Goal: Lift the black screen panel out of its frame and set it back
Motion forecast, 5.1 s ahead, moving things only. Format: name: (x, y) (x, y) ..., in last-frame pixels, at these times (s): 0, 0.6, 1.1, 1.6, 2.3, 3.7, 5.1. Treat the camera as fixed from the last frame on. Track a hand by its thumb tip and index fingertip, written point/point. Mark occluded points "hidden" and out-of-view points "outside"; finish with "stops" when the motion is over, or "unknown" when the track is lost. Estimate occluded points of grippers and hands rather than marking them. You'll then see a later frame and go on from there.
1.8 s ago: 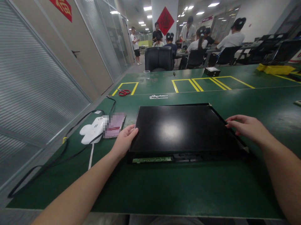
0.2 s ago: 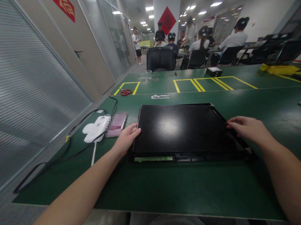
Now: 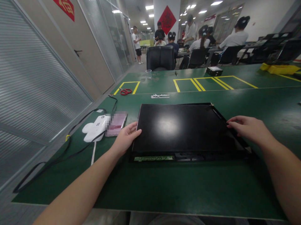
left hand: (144, 130)/(143, 123) (142, 134)/(142, 127) (142, 134)/(142, 127) (143, 135)/(143, 127) (147, 153)/(153, 149) (148, 152)/(155, 149) (134, 139)/(146, 132)

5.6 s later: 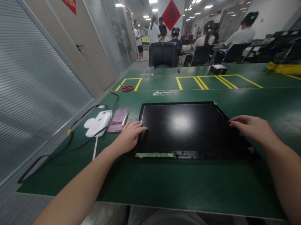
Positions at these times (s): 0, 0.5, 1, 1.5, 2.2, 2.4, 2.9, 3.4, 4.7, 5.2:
black screen panel: (187, 126) (187, 126) (186, 125) (186, 124) (185, 123) (185, 124) (185, 124) (185, 122) (197, 111) hidden
left hand: (136, 135)/(147, 129) (137, 132)/(143, 124) (137, 130)/(142, 120) (139, 128)/(137, 120) (140, 124)/(139, 117) (141, 126)/(143, 118) (143, 129)/(143, 122) (142, 128)/(142, 118) (137, 126)/(138, 113) (130, 116)/(139, 113)
right hand: (230, 123)/(229, 124) (231, 123)/(230, 124) (231, 123)/(229, 124) (231, 123)/(230, 124) (231, 123)/(230, 124) (230, 123)/(230, 124) (230, 123)/(229, 124) (231, 123)/(229, 124) (266, 112)/(258, 108) unknown

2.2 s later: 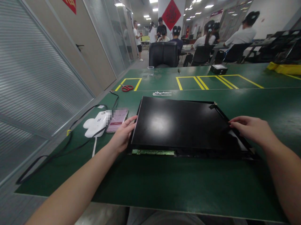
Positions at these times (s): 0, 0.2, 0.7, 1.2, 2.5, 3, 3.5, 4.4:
black screen panel: (185, 124) (185, 124) (185, 124) (185, 123) (197, 112) hidden hidden (269, 108)
left hand: (140, 125)/(139, 117) (140, 126)/(143, 119) (142, 129)/(143, 122) (141, 128)/(141, 118) (137, 127)/(137, 113) (129, 116)/(139, 113) (136, 124)/(142, 113) (152, 146)/(156, 130)
right hand: (231, 124)/(230, 125) (231, 124)/(230, 125) (230, 124)/(229, 125) (231, 124)/(229, 125) (266, 113)/(258, 109) unknown

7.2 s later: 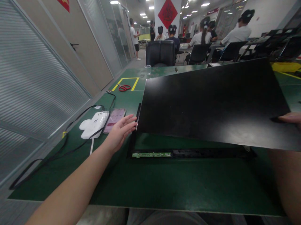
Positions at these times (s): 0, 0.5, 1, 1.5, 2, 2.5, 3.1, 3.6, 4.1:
black screen panel: hidden (194, 115) (173, 119) (178, 122) (178, 124) (180, 124) stops
left hand: (136, 123)/(133, 116) (133, 122)/(136, 117) (128, 120)/(130, 115) (139, 125)/(139, 120) (140, 126)/(139, 122) (142, 126)/(141, 122) (143, 128)/(143, 119) stops

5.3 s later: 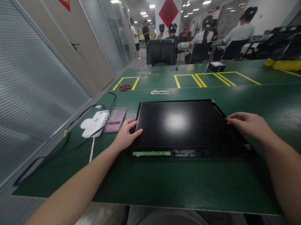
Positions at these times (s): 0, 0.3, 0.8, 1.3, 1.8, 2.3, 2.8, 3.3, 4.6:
left hand: (142, 130)/(141, 123) (141, 130)/(141, 124) (141, 130)/(140, 125) (143, 133)/(142, 123) (143, 134)/(143, 124) (141, 132)/(141, 123) (138, 130)/(140, 122) (134, 129)/(139, 121) (136, 125)/(142, 119)

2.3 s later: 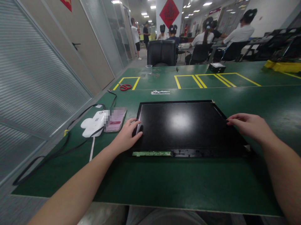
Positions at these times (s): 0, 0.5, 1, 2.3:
left hand: (141, 132)/(141, 123) (138, 131)/(141, 122) (135, 129)/(140, 121) (136, 125)/(142, 120)

